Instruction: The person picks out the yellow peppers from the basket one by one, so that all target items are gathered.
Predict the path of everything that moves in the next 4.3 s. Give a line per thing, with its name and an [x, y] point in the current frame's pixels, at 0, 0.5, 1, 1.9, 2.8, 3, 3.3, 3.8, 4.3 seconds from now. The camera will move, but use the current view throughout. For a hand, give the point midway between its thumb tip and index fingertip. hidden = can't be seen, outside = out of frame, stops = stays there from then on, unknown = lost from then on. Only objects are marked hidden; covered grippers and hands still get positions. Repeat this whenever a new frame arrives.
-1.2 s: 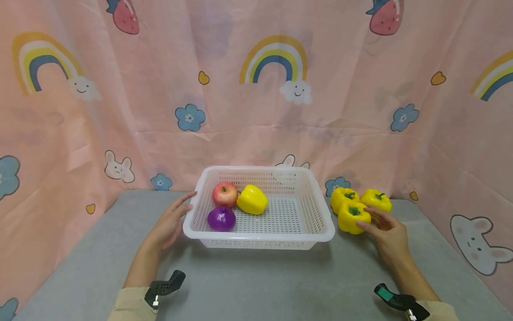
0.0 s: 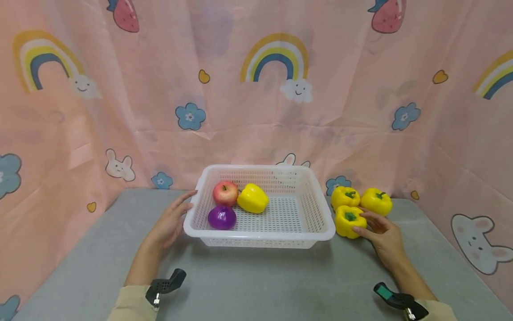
right hand: [361, 218] [362, 220] [370, 211] [353, 168] [278, 165] [268, 172] [261, 176] [253, 181] [248, 187]

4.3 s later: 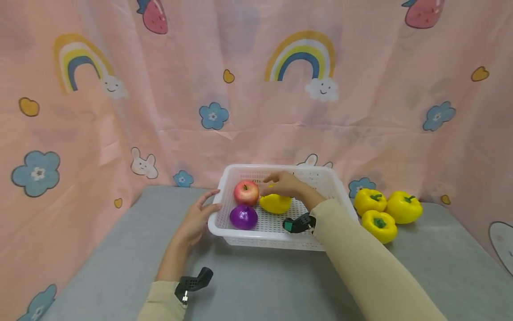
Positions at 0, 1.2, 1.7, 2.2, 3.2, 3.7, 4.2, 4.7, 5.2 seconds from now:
yellow bell pepper: [276, 202] [284, 184] [303, 174] [328, 176] [399, 189] [421, 198] [434, 201] [434, 211] [425, 225]
right hand: [269, 187] [282, 182] [308, 172] [334, 170] [411, 192] [436, 197] [447, 201] [446, 209] [440, 224]

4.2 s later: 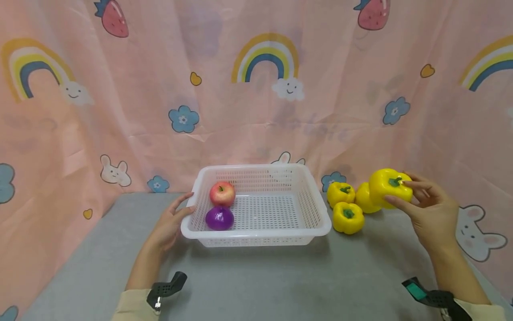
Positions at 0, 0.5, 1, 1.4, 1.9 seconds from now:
yellow bell pepper: [390, 189] [391, 198] [386, 211] [379, 217] [379, 217]
right hand: [401, 188] [402, 195] [398, 209] [389, 212] [387, 213]

